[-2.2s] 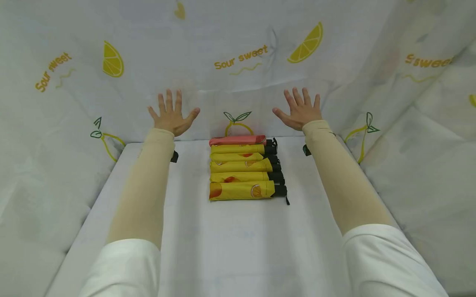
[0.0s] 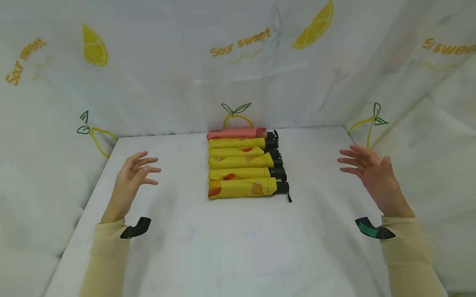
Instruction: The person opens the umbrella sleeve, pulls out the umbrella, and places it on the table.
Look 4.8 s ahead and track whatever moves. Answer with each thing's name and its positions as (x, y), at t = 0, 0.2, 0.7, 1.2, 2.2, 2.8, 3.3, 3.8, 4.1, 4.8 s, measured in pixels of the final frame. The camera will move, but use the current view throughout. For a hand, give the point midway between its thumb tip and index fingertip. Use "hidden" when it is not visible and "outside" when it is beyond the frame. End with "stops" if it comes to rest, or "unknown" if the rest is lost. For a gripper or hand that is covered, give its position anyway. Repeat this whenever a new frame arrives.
yellow fruit-print umbrella sleeve: (242, 188) (242, 188) (242, 188) (242, 188) (239, 188) (238, 156) (240, 141) (246, 148) (243, 151) (242, 152)
black and yellow folded umbrella: (283, 188) (283, 188) (283, 188) (283, 188) (281, 185) (285, 155) (289, 139) (294, 148) (291, 149) (291, 149)
left hand: (151, 160) (168, 167) (198, 177) (213, 189) (211, 190) (207, 162) (206, 142) (209, 145) stops
right hand: (373, 152) (358, 154) (312, 177) (295, 187) (288, 185) (293, 152) (295, 134) (297, 142) stops

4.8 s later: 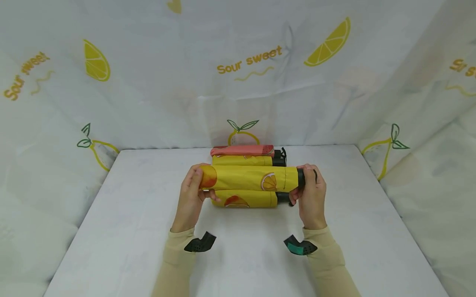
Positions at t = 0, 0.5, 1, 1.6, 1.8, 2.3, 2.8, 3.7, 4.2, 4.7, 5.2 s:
yellow fruit-print umbrella sleeve: (248, 178) (250, 176) (249, 175) (252, 174) (251, 174) (250, 173) (247, 173) (243, 175) (238, 175) (233, 173) (230, 173)
left hand: (212, 168) (210, 166) (208, 166) (211, 173) (211, 173) (208, 172) (204, 170) (208, 168) (203, 168) (197, 167) (194, 166)
right hand: (307, 168) (307, 168) (308, 168) (312, 167) (313, 168) (317, 168) (320, 168) (318, 168) (320, 169) stops

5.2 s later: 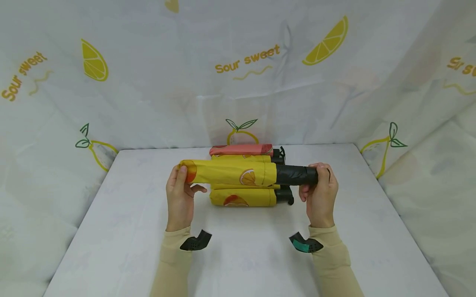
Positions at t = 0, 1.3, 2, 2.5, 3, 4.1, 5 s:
yellow fruit-print umbrella sleeve: (228, 172) (224, 171) (220, 172) (216, 172) (213, 171) (207, 170) (202, 172)
left hand: (192, 166) (188, 165) (185, 165) (183, 165) (180, 165) (173, 165) (170, 166)
right hand: (321, 167) (325, 166) (323, 166) (325, 166) (328, 166) (333, 165) (334, 165)

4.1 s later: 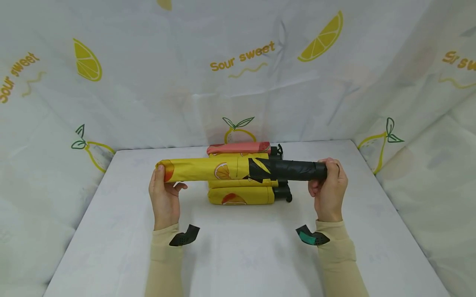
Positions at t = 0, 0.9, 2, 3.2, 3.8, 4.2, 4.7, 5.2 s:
yellow fruit-print umbrella sleeve: (203, 169) (199, 171) (192, 170) (184, 168) (167, 182) (168, 183) (163, 175) (159, 172)
black and yellow folded umbrella: (285, 170) (285, 171) (288, 169) (293, 161) (323, 163) (335, 170) (346, 175) (350, 177)
left hand: (170, 164) (166, 165) (160, 166) (152, 169) (141, 186) (141, 186) (138, 178) (138, 173)
right hand: (330, 162) (331, 162) (336, 161) (347, 161) (375, 176) (386, 187) (389, 194) (388, 199)

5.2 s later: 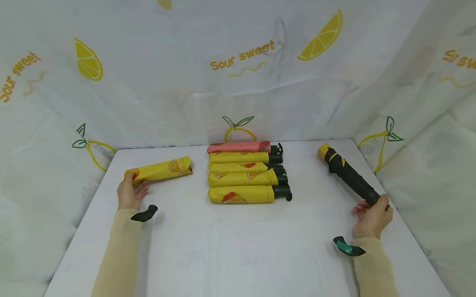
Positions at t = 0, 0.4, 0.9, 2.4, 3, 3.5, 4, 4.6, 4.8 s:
left hand: (139, 172) (133, 177) (123, 175) (202, 180) (206, 183) (213, 191) (217, 195) stops
right hand: (388, 197) (384, 193) (378, 200) (346, 176) (304, 174) (293, 189) stops

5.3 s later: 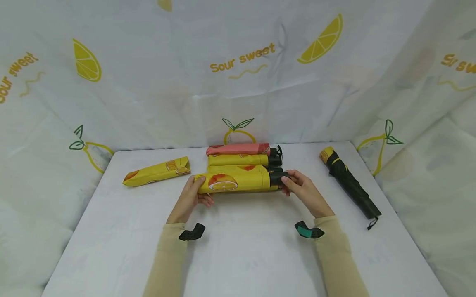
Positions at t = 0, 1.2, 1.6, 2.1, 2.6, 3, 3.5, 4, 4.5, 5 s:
yellow fruit-print umbrella sleeve: (234, 181) (236, 183) (237, 184) (242, 184) (240, 184) (241, 184) (244, 185) (241, 183) (237, 182) (235, 182)
black folded umbrella: (277, 178) (279, 184) (280, 184) (285, 186) (287, 186) (288, 186) (291, 185) stops
right hand: (288, 178) (289, 177) (287, 177) (294, 176) (299, 174) (303, 173) (306, 172) (311, 171) (313, 170) (317, 170)

